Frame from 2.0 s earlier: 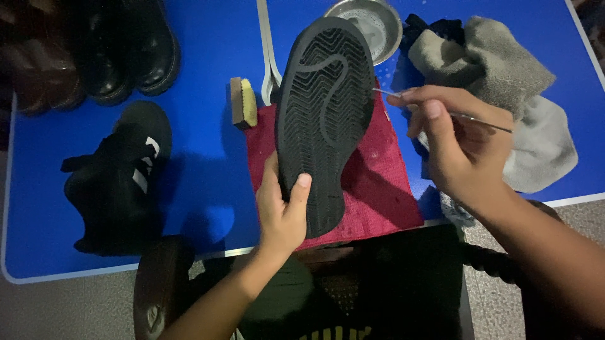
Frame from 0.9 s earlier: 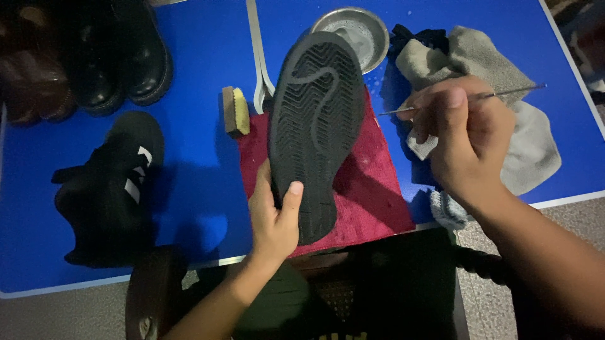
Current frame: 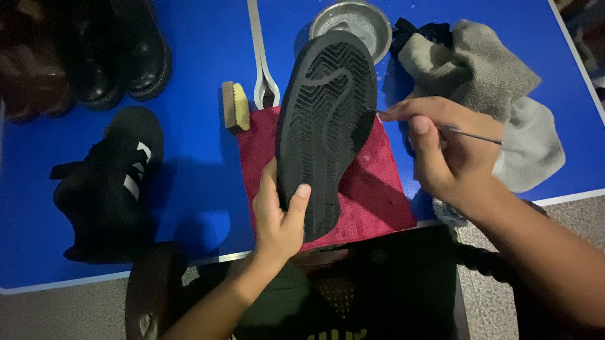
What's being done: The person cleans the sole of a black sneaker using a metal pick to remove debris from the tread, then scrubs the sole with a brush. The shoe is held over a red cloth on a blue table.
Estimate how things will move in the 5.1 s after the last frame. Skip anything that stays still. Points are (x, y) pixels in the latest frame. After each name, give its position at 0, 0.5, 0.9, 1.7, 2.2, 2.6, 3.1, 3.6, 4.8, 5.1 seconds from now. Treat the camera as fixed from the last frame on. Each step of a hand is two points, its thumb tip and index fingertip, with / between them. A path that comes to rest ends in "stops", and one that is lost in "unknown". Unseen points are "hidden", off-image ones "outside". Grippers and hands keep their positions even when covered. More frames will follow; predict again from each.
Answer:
black sneaker with white stripes: (323, 132) (324, 133) (321, 132) (329, 133) (332, 134) (334, 134) (334, 134) (330, 131) (242, 132) (284, 144)
thin metal pick: (435, 126) (430, 134) (418, 129) (391, 176) (397, 170) (414, 160) (412, 162) (386, 160) (365, 145) (379, 120)
left hand: (303, 187)/(286, 157) (304, 191)/(285, 159) (302, 189)/(284, 159) (309, 191)/(290, 157) (311, 192)/(293, 160) (313, 191)/(294, 157) (312, 191)/(293, 157) (309, 183)/(294, 154) (220, 121)/(232, 115) (262, 150)/(274, 144)
right hand: (421, 117)/(393, 115) (416, 123)/(389, 118) (411, 124)/(380, 119) (376, 169)/(365, 150) (381, 163)/(369, 147) (401, 153)/(379, 144) (398, 150)/(378, 146) (372, 152)/(357, 145) (361, 152)/(368, 152) (377, 127)/(367, 119)

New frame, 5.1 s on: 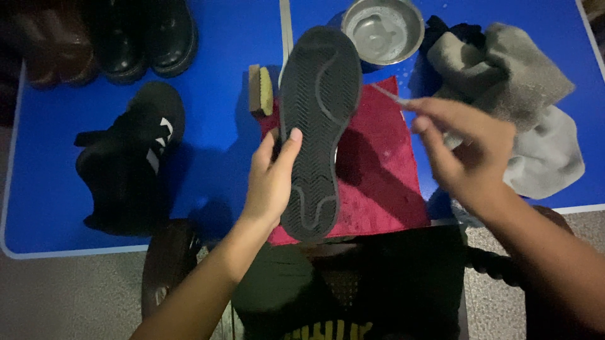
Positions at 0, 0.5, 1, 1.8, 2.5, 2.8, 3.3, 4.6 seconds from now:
black sneaker with white stripes: (317, 130) (330, 129) (332, 132) (381, 117) (405, 122) (370, 162) (205, 86) (151, 65)
thin metal pick: (421, 111) (419, 118) (410, 124) hidden hidden hidden (387, 145) (368, 130)
left hand: (295, 133)/(305, 130) (309, 138)/(313, 127) (310, 141)/(313, 140) (340, 156)/(341, 127) (261, 149)/(265, 157) (346, 174)/(345, 135) (227, 114)/(216, 81) (152, 67)/(132, 74)
right hand: (419, 119)/(408, 110) (415, 122)/(403, 116) (410, 130)/(394, 122) (429, 157)/(418, 91) (429, 134)/(424, 105) (389, 131)/(386, 117) (369, 163)/(377, 154) (265, 115)/(268, 76)

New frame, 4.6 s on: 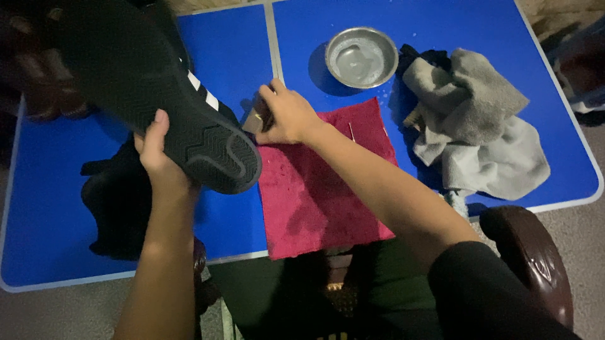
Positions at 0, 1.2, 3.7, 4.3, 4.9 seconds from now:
black sneaker with white stripes: (159, 99) (249, 121) (277, 135) (321, 174) (323, 175)
larger wooden scrubbing brush: (414, 117) (430, 112) (388, 25) (344, 128) (336, 129)
gray-beige towel: (463, 97) (511, 89) (485, 98) stops
left hand: (162, 101)/(140, 107) (249, 143)/(229, 117) (276, 150)/(268, 121) (330, 182)/(302, 135) (333, 184)/(304, 136)
right hand: (261, 137)/(263, 103) (419, 139)/(434, 83) (381, 56)/outside (332, 151)/(366, 110) (330, 164)/(364, 119)

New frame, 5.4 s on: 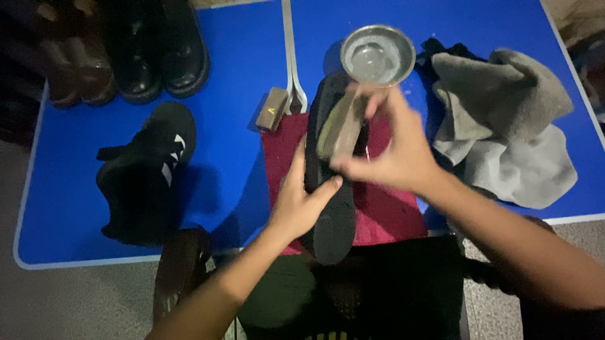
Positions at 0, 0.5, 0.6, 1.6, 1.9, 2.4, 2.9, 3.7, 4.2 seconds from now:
larger wooden scrubbing brush: (342, 126) (346, 136) (364, 119) (370, 122) (369, 121) (372, 120) (379, 115) (365, 144) (386, 116)
left hand: (339, 180)/(314, 133) (343, 184)/(307, 140) (344, 188)/(305, 145) (351, 195)/(311, 151) (350, 195)/(311, 151) (351, 195)/(311, 152) (351, 197)/(313, 152) (342, 188)/(302, 145) (344, 191)/(305, 146)
right hand: (337, 158)/(374, 115) (338, 156)/(381, 125) (349, 137)/(394, 115) (357, 155)/(400, 126) (352, 161)/(391, 117) (354, 160)/(396, 126) (362, 157)/(402, 122) (360, 172)/(398, 136) (368, 150)/(413, 123)

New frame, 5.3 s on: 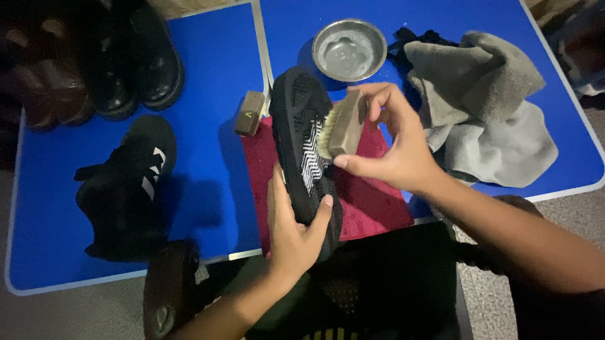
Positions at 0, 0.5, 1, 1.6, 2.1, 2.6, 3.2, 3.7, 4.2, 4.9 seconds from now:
black sneaker with white stripes: (306, 162) (307, 157) (316, 165) (323, 177) (324, 183) (333, 172) (329, 155) (328, 159) (326, 160) (332, 160)
larger wooden scrubbing brush: (343, 126) (350, 118) (357, 108) (362, 103) (355, 110) (386, 80) (378, 90) (377, 93) (368, 101) (385, 87)
left hand: (328, 198)/(283, 161) (321, 193)/(277, 149) (326, 196)/(288, 150) (329, 199)/(293, 154) (329, 198)/(301, 150) (335, 204)/(305, 149) (334, 203)/(308, 154) (335, 205)/(311, 156) stops
right hand: (339, 150)/(377, 114) (339, 151)/(381, 108) (349, 133)/(393, 100) (347, 137)/(386, 104) (345, 142)/(383, 108) (373, 106)/(426, 80) (370, 120)/(419, 89) (374, 116)/(421, 86) (367, 120)/(411, 95) (379, 106)/(424, 87)

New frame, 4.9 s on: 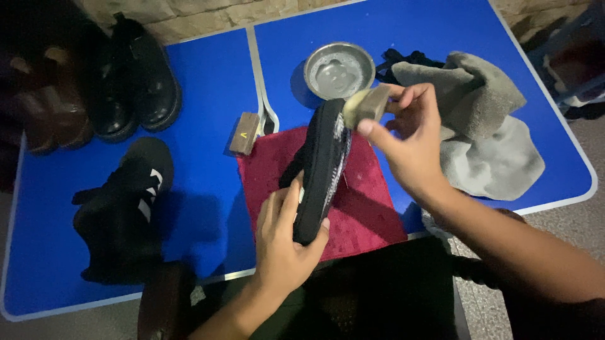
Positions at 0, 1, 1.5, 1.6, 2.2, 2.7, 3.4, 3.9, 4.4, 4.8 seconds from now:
black sneaker with white stripes: (320, 178) (322, 186) (321, 193) (321, 194) (315, 198) (313, 204) (316, 205) (312, 202) stops
larger wooden scrubbing brush: (367, 108) (370, 103) (358, 115) (355, 121) (330, 148) (323, 156) (337, 130) (335, 140) (326, 153) (323, 168)
right hand: (362, 126)/(404, 107) (358, 118)/(398, 103) (346, 140)/(390, 112) (339, 153)/(381, 122) (327, 185)/(363, 145) (321, 195)/(354, 155) (340, 178)/(358, 134) (330, 183)/(350, 149) (326, 198)/(346, 160) (319, 204)/(345, 163)

